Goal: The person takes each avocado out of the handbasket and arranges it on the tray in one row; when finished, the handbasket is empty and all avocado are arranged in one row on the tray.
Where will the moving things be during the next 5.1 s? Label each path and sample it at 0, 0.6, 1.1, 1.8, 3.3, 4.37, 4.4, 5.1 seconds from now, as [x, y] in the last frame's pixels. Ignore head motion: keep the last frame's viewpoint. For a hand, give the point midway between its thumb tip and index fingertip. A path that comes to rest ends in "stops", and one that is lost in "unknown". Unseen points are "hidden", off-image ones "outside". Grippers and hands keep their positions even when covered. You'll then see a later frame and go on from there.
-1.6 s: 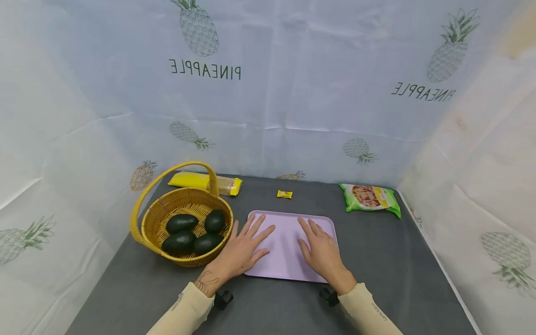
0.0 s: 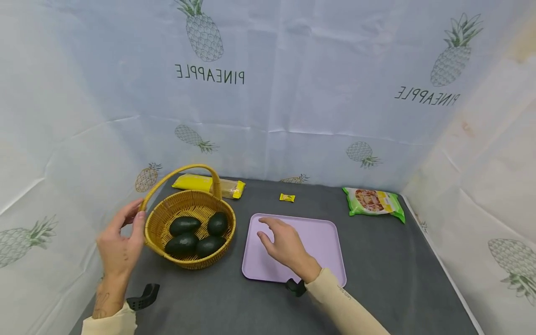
dark green avocado: [218, 224] [218, 224] [218, 224] [218, 224] [211, 223] [210, 216] [210, 216] [206, 222]
right hand: [257, 229] [234, 229] [217, 219] [204, 223] [203, 227] [204, 218] stops

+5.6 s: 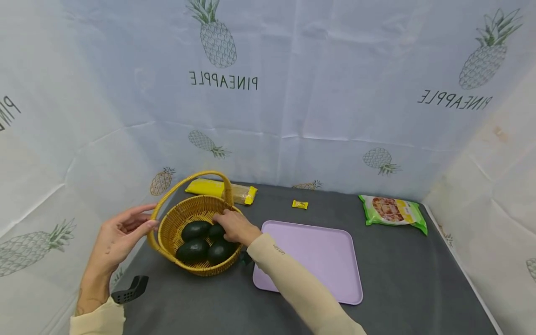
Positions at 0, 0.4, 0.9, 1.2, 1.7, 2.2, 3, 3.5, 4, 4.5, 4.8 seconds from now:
dark green avocado: [217, 232] [217, 232] [216, 231] [216, 231] [217, 229] [219, 223] [248, 213] [267, 222] [274, 231] [270, 238] [269, 241]
right hand: [215, 231] [215, 232] [212, 232] [213, 233] [211, 232] [212, 226] [241, 214] [261, 222] [269, 231] [265, 238] [265, 239]

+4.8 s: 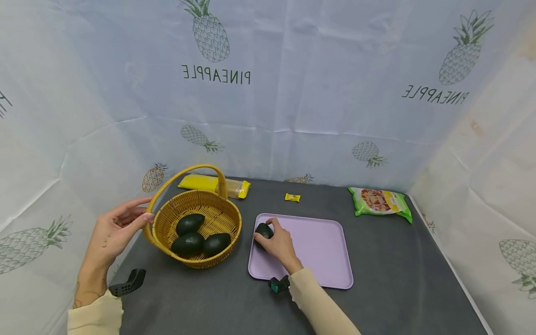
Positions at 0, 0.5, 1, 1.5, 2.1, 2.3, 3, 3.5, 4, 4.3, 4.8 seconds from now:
right hand: [259, 232] [261, 230] [261, 228] [255, 216] [215, 214] [208, 223] [205, 245] [204, 248] [199, 249] stops

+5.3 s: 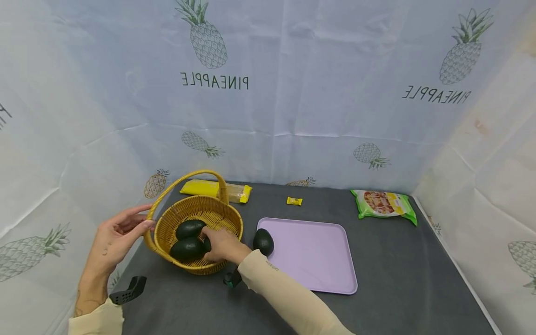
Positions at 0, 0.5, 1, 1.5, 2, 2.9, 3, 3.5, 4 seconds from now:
dark green avocado: [209, 246] [214, 233] [222, 221] [231, 217] [250, 217] [282, 223] [285, 226] [287, 240] [285, 244]
right hand: [199, 251] [205, 236] [215, 223] [224, 220] [245, 218] [279, 224] [282, 226] [283, 240] [280, 246]

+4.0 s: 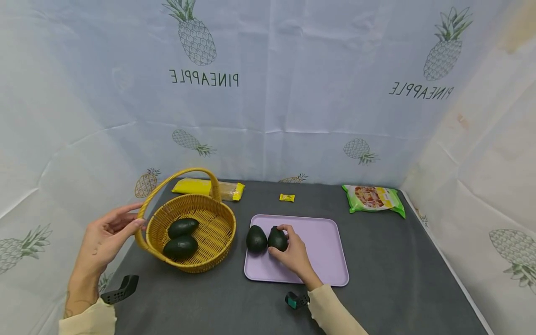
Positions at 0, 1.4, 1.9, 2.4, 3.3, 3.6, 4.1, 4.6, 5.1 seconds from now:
right hand: [273, 242] [276, 239] [264, 219] [221, 220] [183, 245] [179, 250] [173, 252] [175, 257] [180, 255]

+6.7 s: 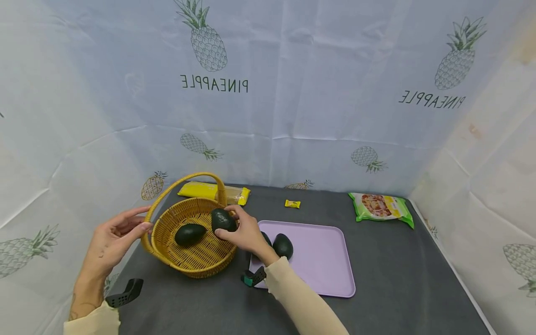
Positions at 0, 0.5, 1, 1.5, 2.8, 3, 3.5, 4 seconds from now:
dark green avocado: [224, 221] [248, 217] [275, 221] [295, 225] [306, 246] [305, 249] stops
right hand: [218, 222] [244, 216] [272, 218] [294, 223] [305, 245] [304, 247] [304, 252] [305, 252]

